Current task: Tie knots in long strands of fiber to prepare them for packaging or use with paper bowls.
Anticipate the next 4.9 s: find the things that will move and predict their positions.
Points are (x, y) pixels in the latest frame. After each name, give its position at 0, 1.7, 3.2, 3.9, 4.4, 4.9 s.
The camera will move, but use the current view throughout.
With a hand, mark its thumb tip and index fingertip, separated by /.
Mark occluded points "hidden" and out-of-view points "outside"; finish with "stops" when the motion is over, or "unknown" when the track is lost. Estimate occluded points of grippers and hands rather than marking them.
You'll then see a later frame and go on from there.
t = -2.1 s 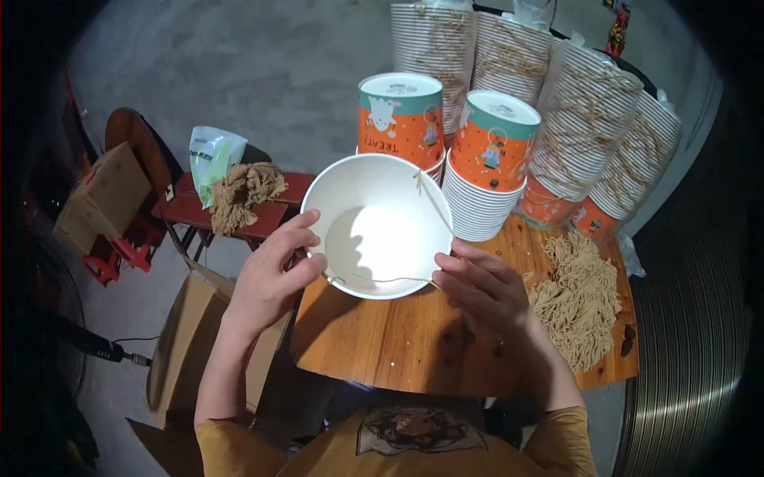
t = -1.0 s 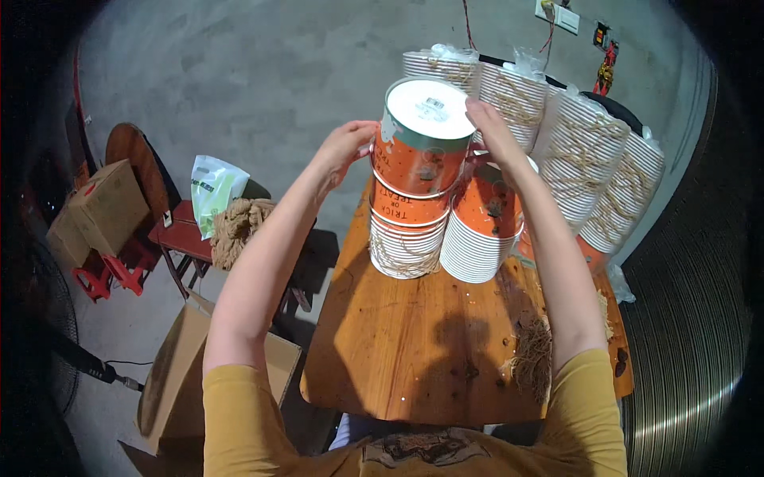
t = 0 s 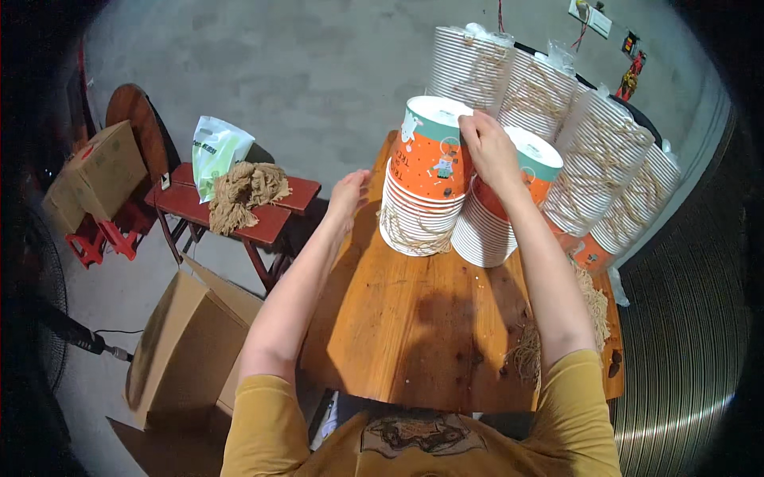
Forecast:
orange and teal paper bucket: (525, 173) (525, 208) (463, 305) stops
left hand: (364, 170)/(373, 173) (452, 277)/(445, 246) (489, 405)/(511, 390) (490, 400)/(506, 385) (484, 404)/(500, 386) (461, 411)/(468, 410)
right hand: (463, 120)/(465, 118) (578, 232)/(590, 201) (551, 327)/(553, 324) (565, 340)/(565, 333) (540, 356)/(542, 349) (496, 405)/(502, 399)

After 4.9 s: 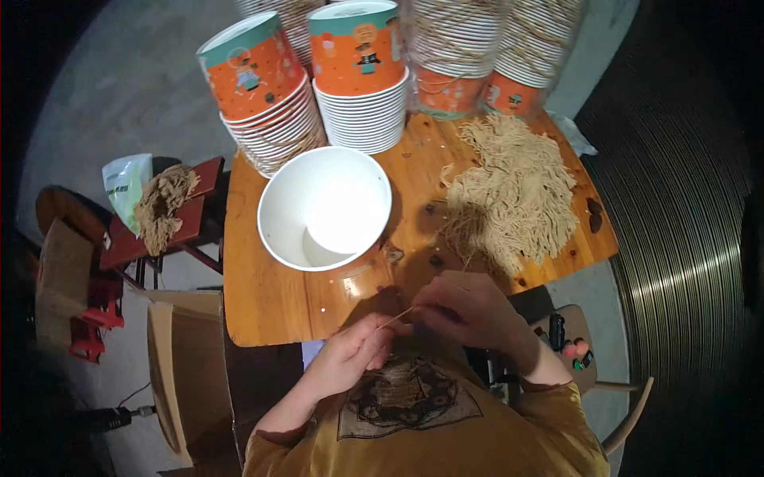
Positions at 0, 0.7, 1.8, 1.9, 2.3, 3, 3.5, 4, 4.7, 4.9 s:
orange and teal paper bucket: (325, 209) (325, 209) (297, 223) (295, 231) (270, 253) (270, 257) (287, 257) (311, 254) stops
strand of tan twine: (400, 316) (381, 306) (390, 222) (364, 228) (308, 246) (314, 247) (348, 249) (360, 252) (369, 230) (372, 222)
left hand: (386, 334)/(399, 329) (377, 317)/(356, 315) (308, 262)/(310, 234) (291, 268)/(291, 233) (274, 297)/(280, 237) (286, 299)/(293, 232) (334, 267)/(339, 260) (335, 245)/(330, 245) (373, 214)/(374, 223) (368, 219)/(372, 227)
right hand: (420, 317)/(424, 306) (400, 308)/(400, 299) (394, 224)/(397, 230) (366, 232)/(369, 236) (311, 247)/(316, 250) (316, 252)/(320, 252) (348, 257)/(355, 261) (386, 256)/(390, 258) (381, 240)/(369, 235) (389, 222)/(375, 218)

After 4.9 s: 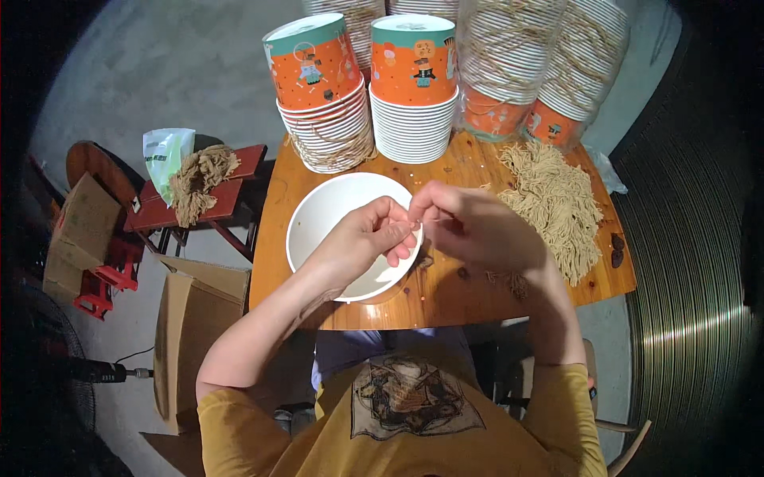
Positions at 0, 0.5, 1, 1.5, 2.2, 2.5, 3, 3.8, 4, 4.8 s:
orange and teal paper bucket: (353, 236) (353, 236) (353, 236) (353, 236) (353, 236) (353, 236) (353, 236) (370, 237) stops
strand of tan twine: (414, 223) (414, 223) (413, 223) (425, 228) (425, 230) (425, 234) (429, 228) (430, 228) (430, 235) (429, 235)
left hand: (410, 220)/(413, 228) (387, 239)/(393, 218) (424, 225)/(428, 229) (425, 231)/(425, 236) (424, 235)/(425, 235) (423, 240)/(428, 232) (423, 245)/(422, 222) (421, 241)/(421, 209) (422, 237)/(422, 205) (420, 235)/(433, 201)
right hand: (431, 224)/(418, 219) (359, 262)/(349, 252) (413, 193)/(401, 193) (437, 221)/(433, 210) (421, 250)/(433, 244) (419, 260)/(429, 251) (449, 229)/(441, 220) (431, 239)/(438, 233) stops

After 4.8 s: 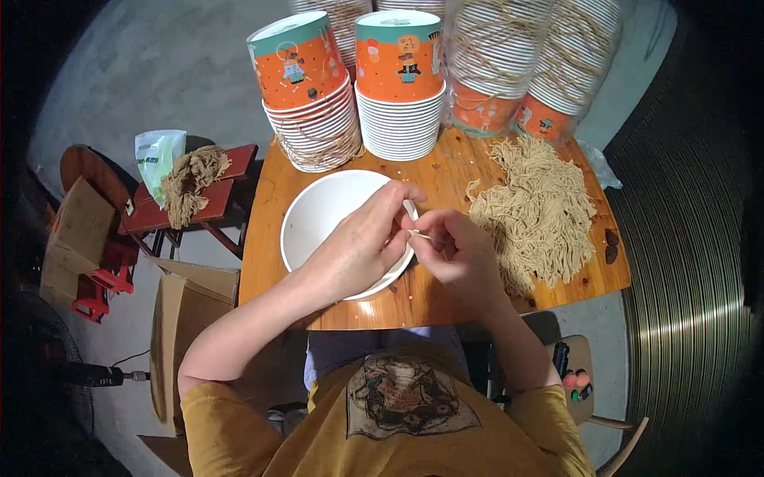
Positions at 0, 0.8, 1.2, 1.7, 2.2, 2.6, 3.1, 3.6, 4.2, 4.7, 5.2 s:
left hand: (406, 234)/(418, 198) (402, 237)/(407, 218) (405, 235)/(402, 229) (403, 238)/(405, 227) (406, 231)/(404, 214) (402, 232)/(400, 214) (403, 231)/(399, 214) (408, 234)/(406, 218) (399, 233)/(398, 232) stops
right hand: (418, 240)/(426, 231) (416, 241)/(427, 234) (417, 242)/(428, 236) (420, 236)/(428, 232) (421, 236)/(427, 231) (419, 231)/(423, 230) (418, 235)/(421, 222) (418, 233)/(421, 225) (419, 231)/(421, 224) (424, 223)/(424, 222) (428, 221)/(427, 219)

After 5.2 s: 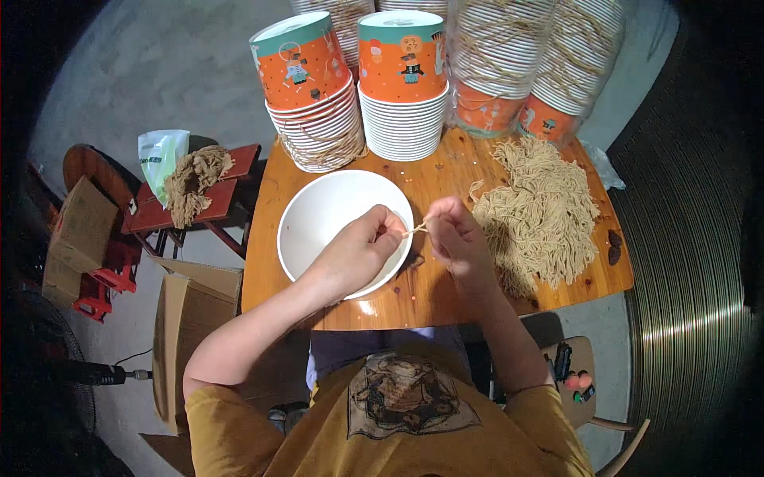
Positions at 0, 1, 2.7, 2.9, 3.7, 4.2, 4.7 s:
orange and teal paper bucket: (345, 234) (342, 235) (354, 218) (362, 216) (359, 215) (359, 219) (349, 218)
strand of tan twine: (417, 228) (411, 237) (371, 236) (363, 242) (367, 239) (360, 230) (377, 198)
left hand: (399, 237)/(399, 238) (402, 225)/(384, 220) (369, 279)/(368, 267) (369, 280)/(367, 269) (378, 277)/(363, 269) (355, 283)/(349, 275) (275, 228)/(284, 230)
right hand: (431, 222)/(429, 220) (424, 243)/(424, 242) (372, 218)/(364, 211) (360, 235)/(357, 230) (359, 221)/(351, 216) (353, 208)/(347, 207) (492, 179)/(478, 163)

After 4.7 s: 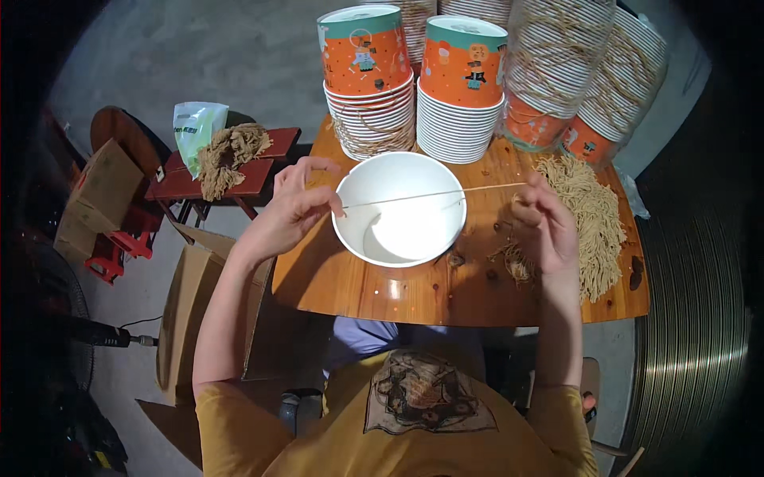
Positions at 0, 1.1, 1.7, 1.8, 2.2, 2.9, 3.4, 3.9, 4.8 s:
orange and teal paper bucket: (399, 210) (376, 220) (373, 218) (372, 217) (366, 214) (385, 208) stops
strand of tan twine: (430, 194) (437, 196) (403, 208) (401, 212) (417, 213) (427, 205) (428, 219) (411, 216) (417, 218)
left hand: (322, 211)/(333, 213) (329, 193)/(328, 185) (326, 194)/(326, 185) (325, 194)/(324, 185) (321, 190)/(320, 181) (459, 300)/(465, 265) (431, 272)/(432, 253) (400, 236)/(403, 223) (397, 232)/(402, 219)
right hand: (540, 191)/(529, 174) (568, 189)/(560, 188) (568, 230)/(550, 233) (561, 242)/(546, 246) (523, 247)/(512, 244) (460, 288)/(467, 288) (460, 276)/(460, 267) (455, 256)/(453, 248) (441, 251)/(440, 239)

